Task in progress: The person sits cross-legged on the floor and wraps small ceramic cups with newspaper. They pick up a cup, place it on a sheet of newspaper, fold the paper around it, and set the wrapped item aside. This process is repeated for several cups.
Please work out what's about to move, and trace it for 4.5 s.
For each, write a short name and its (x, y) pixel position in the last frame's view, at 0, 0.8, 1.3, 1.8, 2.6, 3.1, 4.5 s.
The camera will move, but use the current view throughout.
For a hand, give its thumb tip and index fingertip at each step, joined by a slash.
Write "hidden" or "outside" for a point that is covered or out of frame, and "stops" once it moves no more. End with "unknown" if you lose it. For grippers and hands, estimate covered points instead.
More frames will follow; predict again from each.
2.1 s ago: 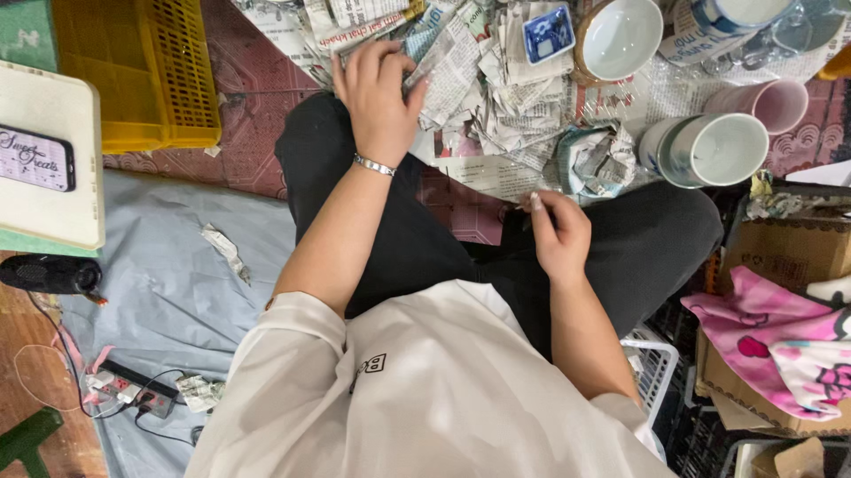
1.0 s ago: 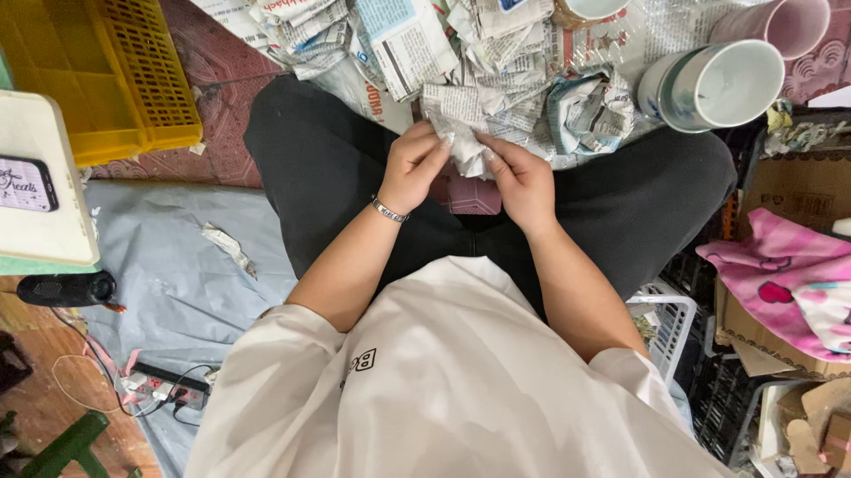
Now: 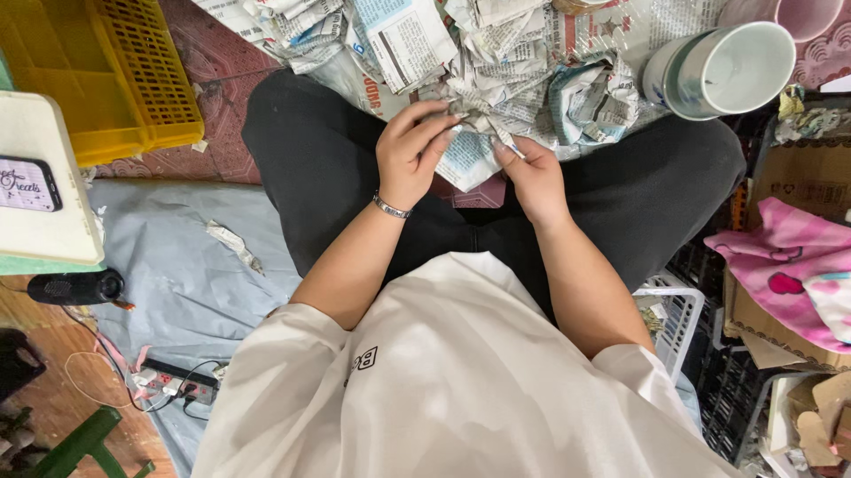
newspaper sheet with blue headline: (473, 139) (492, 165) (471, 136) (476, 170) (342, 159) (325, 151) (314, 167)
small brown cup with white interior: (580, 4) (580, 4) (580, 4) (580, 4) (580, 4) outside (331, 212)
left hand: (452, 133)/(452, 117) (493, 201)/(496, 136) (429, 163)/(441, 142) (443, 182)/(439, 168) (368, 196)/(367, 164) (396, 234)/(378, 167) (382, 228)/(335, 187)
right hand: (498, 147)/(490, 140) (534, 142)/(519, 144) (533, 133)/(522, 129) (521, 166)/(514, 153) (440, 205)/(461, 209) (574, 11)/outside (388, 258)/(385, 189)

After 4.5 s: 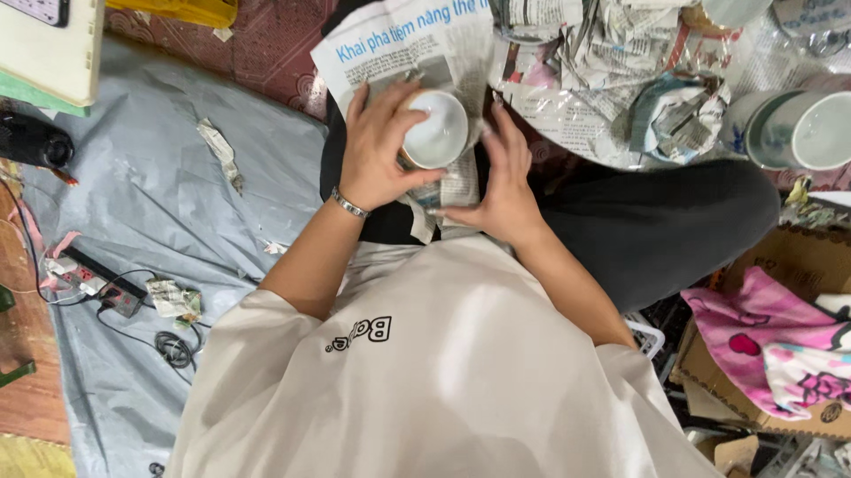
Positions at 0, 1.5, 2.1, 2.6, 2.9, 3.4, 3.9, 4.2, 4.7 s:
newspaper sheet with blue headline: (410, 82) (406, 105) (406, 98) (398, 95) (398, 87) (409, 87) (401, 99) (412, 98) (446, 91)
left hand: (447, 174)/(424, 111) (443, 149)/(422, 104) (442, 157)/(422, 101) (394, 203)/(388, 126) (427, 171)/(421, 154) (434, 124)/(435, 83) (356, 86)/(315, 70) (380, 111)/(382, 104) (433, 177)/(429, 146)
right hand: (440, 208)/(476, 132) (456, 199)/(461, 179) (446, 178)/(457, 159) (442, 162)/(441, 140) (450, 164)/(440, 146) (436, 174)/(447, 150) (444, 170)/(431, 159) (448, 167)/(433, 155) (451, 172)/(442, 160)

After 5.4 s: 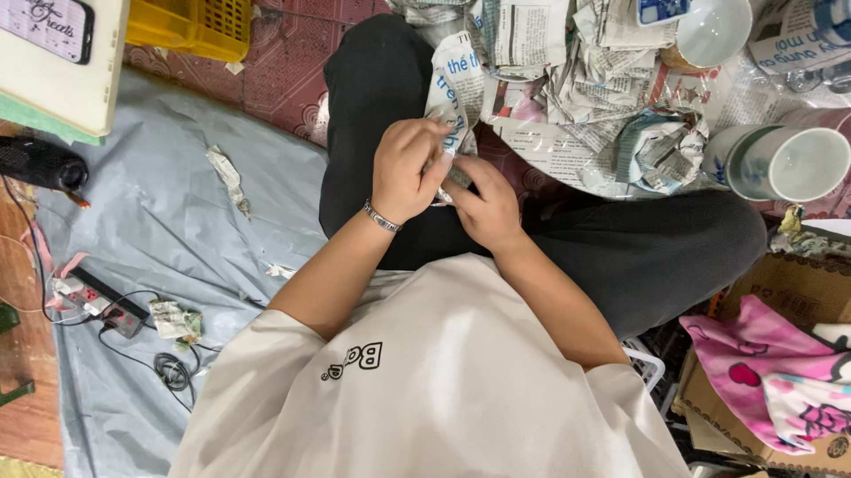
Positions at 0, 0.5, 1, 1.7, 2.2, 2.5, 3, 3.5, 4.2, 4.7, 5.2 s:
newspaper sheet with blue headline: (453, 113) (441, 124) (455, 176) (515, 147) (512, 162) (505, 170) (506, 180) (525, 164) (496, 173) (471, 175) (432, 177)
left hand: (446, 154)/(434, 152) (431, 98)/(409, 50) (450, 150)/(460, 143) (489, 103)/(493, 132) (513, 123)/(530, 136) (510, 141)/(517, 156) (513, 157)/(527, 110) (547, 181)/(559, 119) (505, 147)/(515, 133) (463, 158)/(480, 133) (430, 203)/(441, 159)
right hand: (452, 196)/(444, 182) (451, 197)/(443, 186) (482, 198)/(477, 182) (544, 159)/(548, 127) (487, 194)/(529, 150) (494, 205)/(520, 147) (497, 222)/(516, 161) (491, 191)/(531, 151) (476, 197)/(505, 168) (445, 203)/(468, 179) (408, 227)/(403, 206)

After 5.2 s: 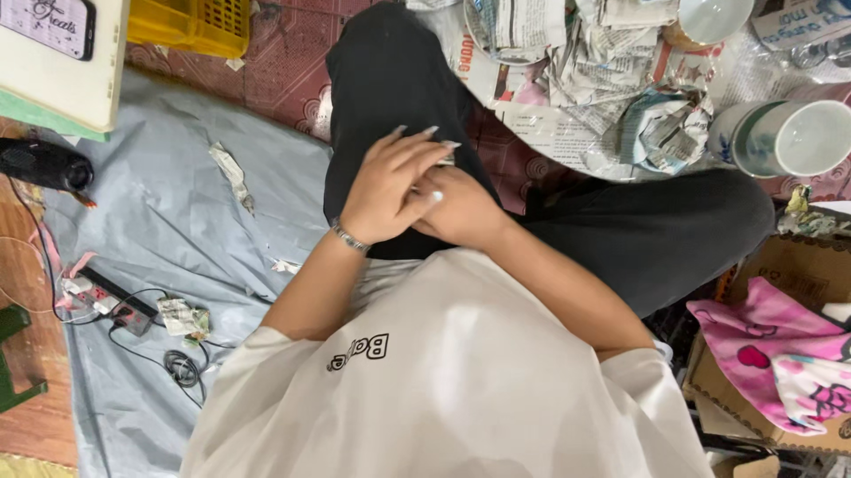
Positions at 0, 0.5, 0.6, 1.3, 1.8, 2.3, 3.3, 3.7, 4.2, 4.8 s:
newspaper sheet with blue headline: (436, 170) (433, 181) (432, 183) (426, 200) (391, 187) (463, 170) (555, 147) (619, 154) (615, 179) (610, 176)
left hand: (435, 195)/(445, 152) (433, 173)/(436, 147) (436, 174)/(439, 148) (427, 178)/(436, 156) (319, 151)/(350, 103) (444, 162)/(454, 116) (551, 138)/(552, 88) (597, 135)/(619, 70) (609, 237)/(640, 146) (616, 223)/(609, 141)
right hand: (413, 221)/(408, 200) (403, 219)/(400, 210) (402, 220)/(399, 212) (395, 216)/(413, 177) (385, 208)/(376, 152) (446, 209)/(478, 128) (557, 162)/(575, 118) (679, 140)/(648, 110) (676, 159)/(634, 128) (696, 191)/(615, 124)

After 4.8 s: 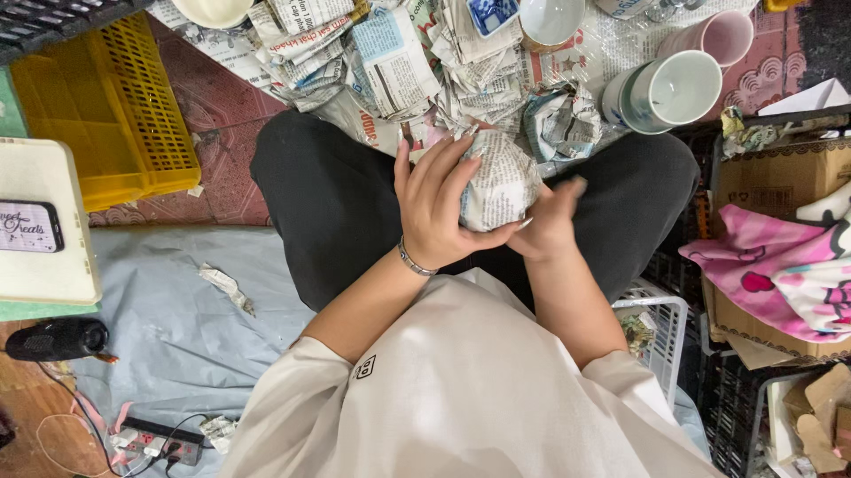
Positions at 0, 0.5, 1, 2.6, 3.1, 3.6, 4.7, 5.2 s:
newspaper sheet with blue headline: (496, 182) (495, 200) (481, 212) hidden hidden hidden hidden hidden
newspaper sheet with red headline and blue column: (394, 60) (394, 60) (394, 60) (394, 60) (397, 59) (398, 56) (470, 121) (460, 110)
left hand: (519, 219)/(472, 159) (514, 243)/(486, 168) (499, 259)/(482, 183) (377, 144)/(356, 116) (375, 127)/(353, 95) (412, 122)/(389, 77) (420, 134)/(413, 135) (416, 123)/(413, 126)
right hand: (573, 168)/(489, 133) (530, 174)/(496, 148) (517, 179)/(481, 143) unknown

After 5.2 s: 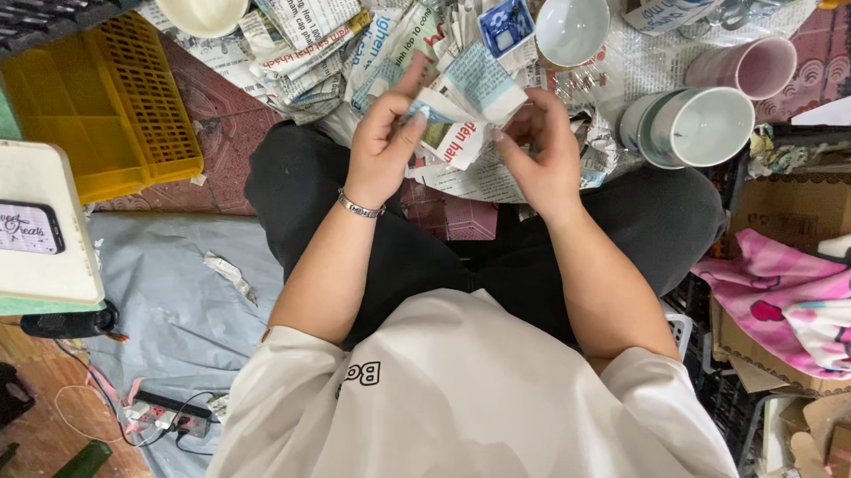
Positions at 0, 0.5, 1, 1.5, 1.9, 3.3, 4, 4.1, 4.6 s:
newspaper sheet with red headline and blue column: (465, 106) (469, 146) (455, 170) (432, 166) (342, 202) (303, 217) (322, 215) (307, 223) (291, 216)
small brown cup with white interior: (572, 29) (572, 29) (572, 29) (572, 29) (572, 29) (572, 10) (453, 106) (355, 181) (357, 228)
left hand: (418, 119)/(415, 121) (412, 107)/(409, 107) (413, 118)/(412, 112) (384, 110)/(385, 103) (253, 209)/(248, 196) (385, 260)/(329, 202) (391, 278)/(348, 211) (394, 280)/(336, 216) (382, 277)/(312, 223)
right hand: (499, 141)/(521, 96) (523, 126)/(527, 115) (498, 175)/(495, 126) (469, 222)/(459, 175) (414, 281)/(389, 238) (546, 69)/(543, 50) (447, 184)/(438, 175) (388, 229)/(375, 226) (377, 264)/(359, 259)

